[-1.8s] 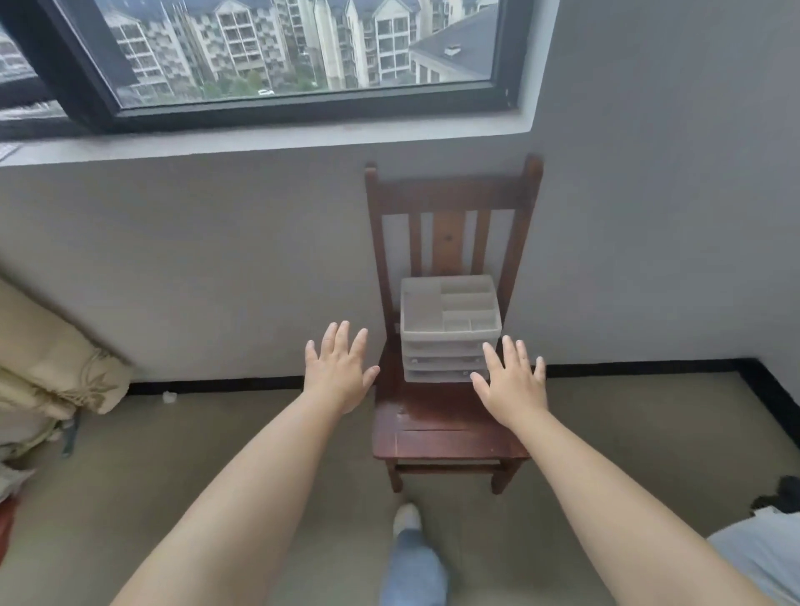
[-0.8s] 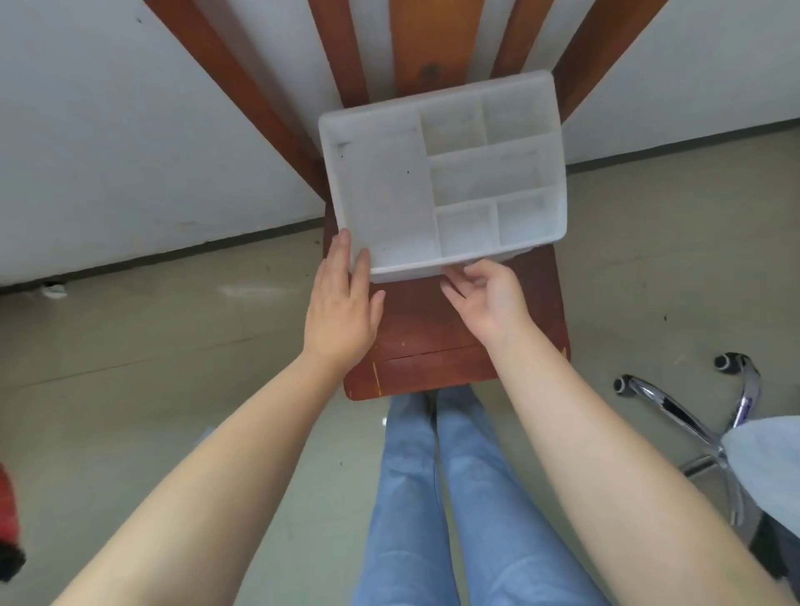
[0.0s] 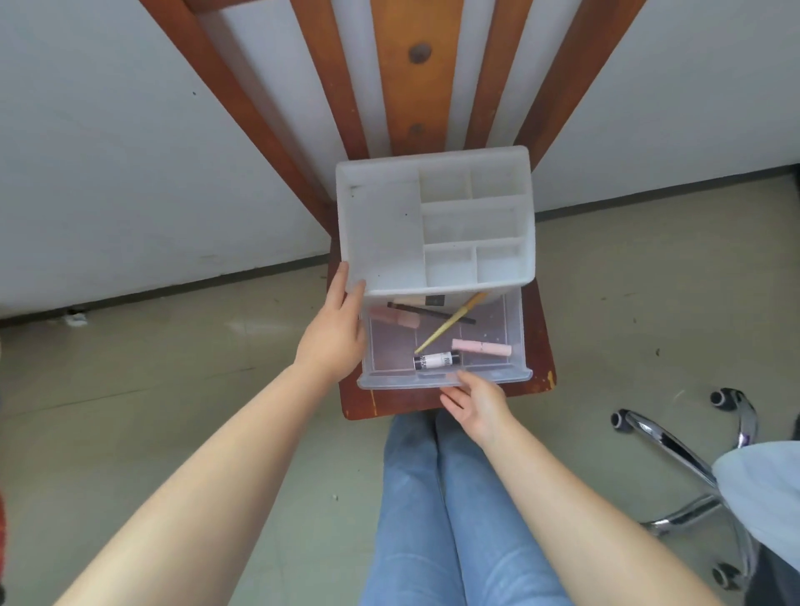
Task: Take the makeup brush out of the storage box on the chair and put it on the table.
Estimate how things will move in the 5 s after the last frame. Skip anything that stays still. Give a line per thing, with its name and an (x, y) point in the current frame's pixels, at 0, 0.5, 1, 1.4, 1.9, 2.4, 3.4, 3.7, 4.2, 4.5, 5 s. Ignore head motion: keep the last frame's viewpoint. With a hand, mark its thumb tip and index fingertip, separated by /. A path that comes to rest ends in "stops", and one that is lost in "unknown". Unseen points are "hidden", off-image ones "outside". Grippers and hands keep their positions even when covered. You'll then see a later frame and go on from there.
clear plastic drawer: (444, 342) (444, 342) (446, 344) (447, 342) (451, 340) (452, 339) (443, 339) (443, 339) (442, 336) (443, 331) (437, 298)
bunch of thin yellow brush, concealer and makeup sticks: (450, 326) (450, 326) (446, 330) (458, 334) (431, 322) (435, 326) (503, 413) (503, 418) (509, 414) (508, 405) (471, 329)
pink lip gloss and small black-and-white tube: (416, 340) (416, 340) (416, 340) (416, 340) (416, 340) (416, 340) (416, 340) (419, 354) (444, 357) (438, 348) (364, 341)
left hand: (354, 317)/(359, 273) (357, 372)/(364, 362) (356, 376)/(366, 367) (360, 381)/(356, 359) (386, 416)/(375, 370) (358, 378)/(354, 342) (358, 394)/(370, 354) (401, 353)/(410, 324) (454, 361)/(441, 351) (439, 357)/(438, 344) (350, 345)/(351, 330)
right hand: (452, 377)/(446, 373) (459, 380)/(452, 373) (468, 344)/(443, 295) (471, 339)/(458, 318) (427, 331)/(421, 301) (437, 320)/(428, 306) (512, 464)/(496, 417) (508, 461)/(492, 406) (523, 455)/(502, 405) (517, 440)/(502, 395) (467, 320)/(455, 284)

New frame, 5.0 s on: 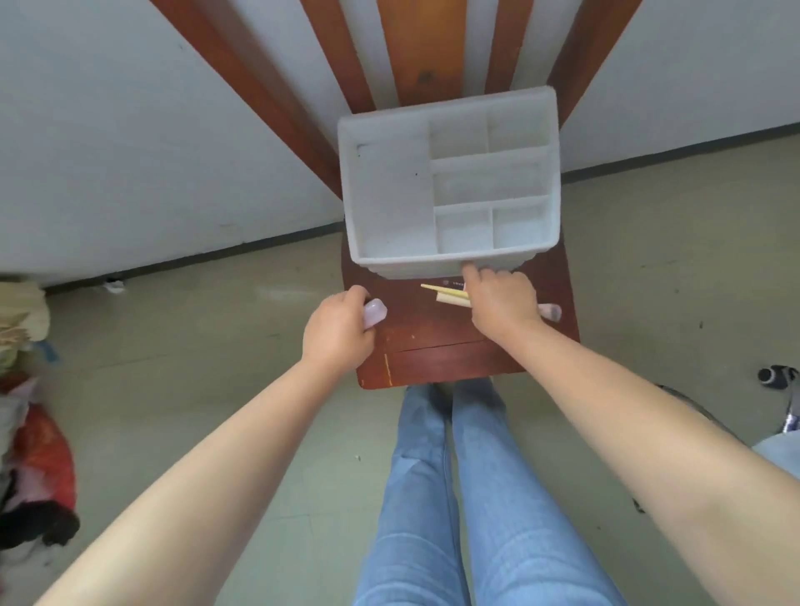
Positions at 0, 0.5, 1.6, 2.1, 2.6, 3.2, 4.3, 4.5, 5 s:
bunch of thin yellow brush, concealer and makeup sticks: (485, 301) (511, 284) hidden hidden hidden hidden outside outside outside
pink lip gloss and small black-and-white tube: (372, 312) (396, 316) hidden hidden hidden hidden outside outside outside
left hand: (355, 317)/(358, 301) (375, 322)/(378, 308) unknown
right hand: (481, 291)/(469, 252) (509, 281)/(485, 249) unknown

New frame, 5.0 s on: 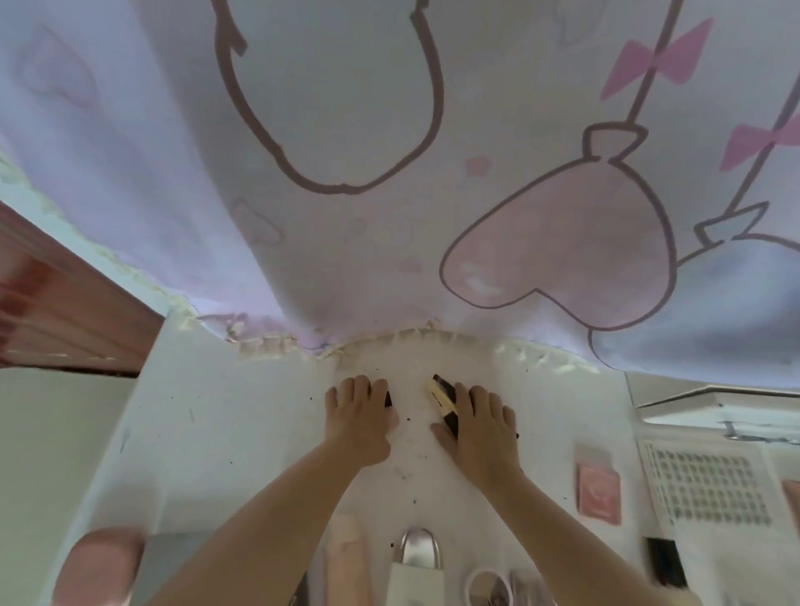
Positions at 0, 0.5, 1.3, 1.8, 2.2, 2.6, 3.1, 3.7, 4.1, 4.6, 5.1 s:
bunch of thin yellow brush, concealer and makeup sticks: (452, 410) (478, 399) hidden hidden hidden hidden hidden hidden hidden hidden hidden
pink lip gloss and small black-and-white tube: (389, 411) (362, 416) hidden hidden hidden hidden hidden hidden hidden hidden hidden
left hand: (378, 424)/(381, 386) (337, 412)/(327, 358) unknown
right hand: (433, 425)/(459, 402) (380, 407)/(392, 397) unknown

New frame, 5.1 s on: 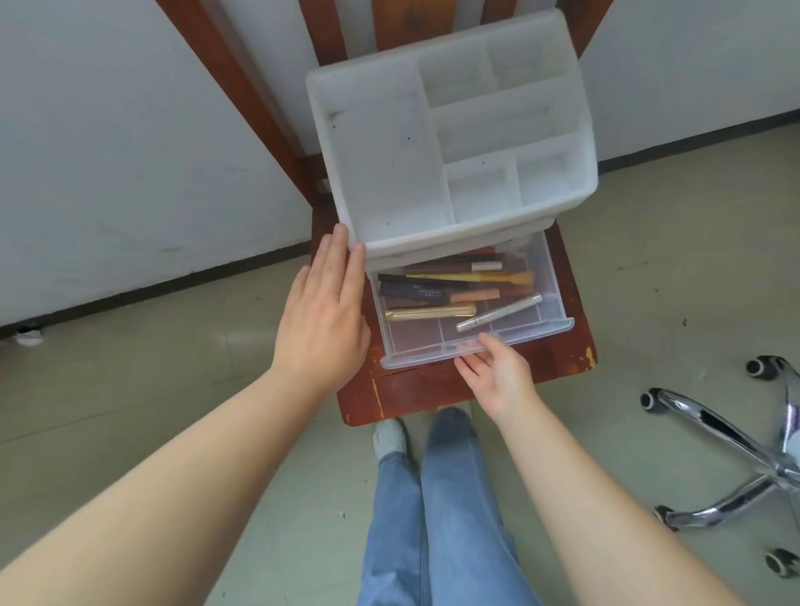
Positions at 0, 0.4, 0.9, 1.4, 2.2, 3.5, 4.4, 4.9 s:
bunch of makeup pencils and fluffy brush: (462, 269) (462, 269) (439, 280) (444, 298) (495, 317) (508, 384) stops
bunch of gold tube, navy case and slim cosmetics: (428, 305) (428, 305) (428, 305) (428, 305) (428, 305) (461, 319) (495, 314) (491, 313)
left hand: (343, 324)/(349, 249) (393, 360)/(386, 333) (377, 360)/(383, 350) (379, 358)/(385, 346) (376, 363)/(385, 326) (433, 313)/(440, 291) (479, 333)/(484, 316) (483, 337)/(483, 314)
right hand: (471, 338)/(474, 337) (464, 351)/(464, 359) (448, 329)/(436, 256) (459, 315)/(444, 282) (510, 327)/(505, 310) (529, 405)/(511, 376) (524, 387)/(509, 368) (521, 391)/(506, 366)

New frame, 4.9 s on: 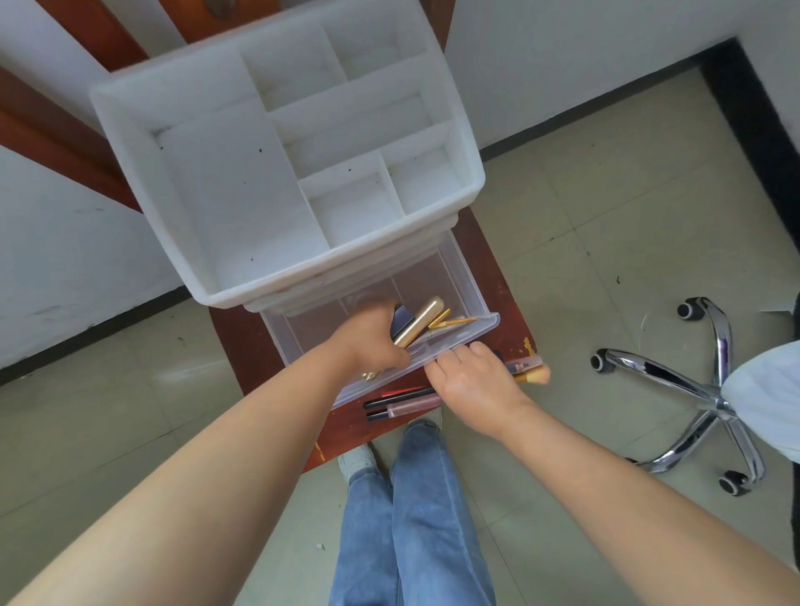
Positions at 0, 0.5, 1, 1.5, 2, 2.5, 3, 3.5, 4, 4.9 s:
clear plastic drawer: (382, 312) (381, 310) (364, 276) hidden hidden hidden hidden hidden hidden hidden
bunch of makeup pencils and fluffy brush: (448, 392) (427, 376) (393, 308) (591, 319) hidden hidden hidden hidden hidden hidden
bunch of gold tube, navy case and slim cosmetics: (412, 326) (339, 332) (201, 375) (383, 288) hidden hidden hidden hidden hidden hidden
left hand: (406, 357)/(404, 330) (326, 368)/(314, 354) (190, 428)/(155, 426) (327, 356)/(331, 314) unknown
right hand: (459, 403)/(439, 382) (462, 413)/(429, 376) (394, 308)/(369, 268) (612, 330)/(580, 295) unknown

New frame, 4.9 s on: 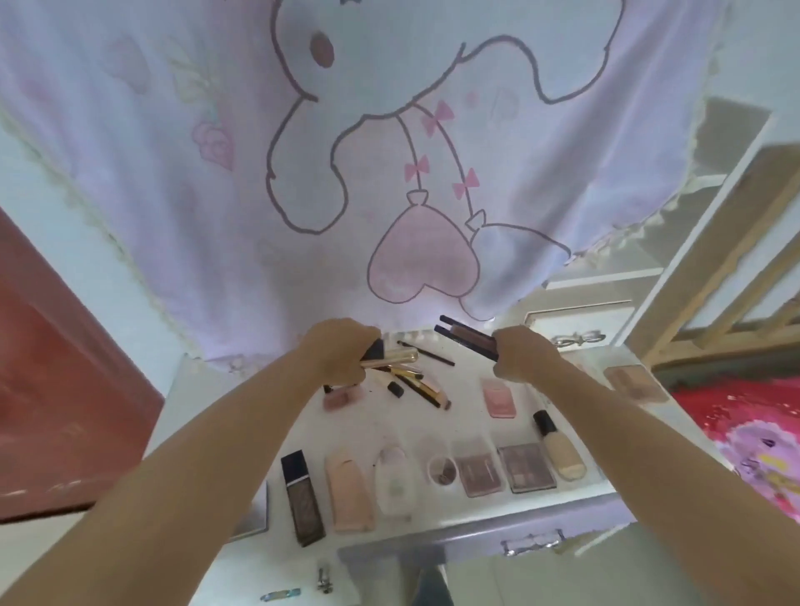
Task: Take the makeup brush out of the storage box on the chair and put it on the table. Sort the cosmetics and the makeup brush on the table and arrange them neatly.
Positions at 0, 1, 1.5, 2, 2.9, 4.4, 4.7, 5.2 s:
bunch of makeup pencils and fluffy brush: (478, 340) (421, 353) (420, 358) (420, 358) (420, 358) hidden hidden hidden
bunch of gold tube, navy case and slim cosmetics: (385, 357) (397, 368) (373, 365) stops
rounded pink compact case: (150, 533) (150, 533) (150, 533) (150, 533) (143, 536) outside outside outside
left hand: (357, 357)/(367, 351) (386, 362)/(396, 347) (363, 376)/(365, 360) (235, 502)/(234, 477) outside/(74, 569) outside outside outside
right hand: (505, 362)/(496, 356) (419, 363)/(420, 341) (434, 391)/(436, 372) (320, 448)/(318, 431) (158, 569)/(155, 519) outside outside outside

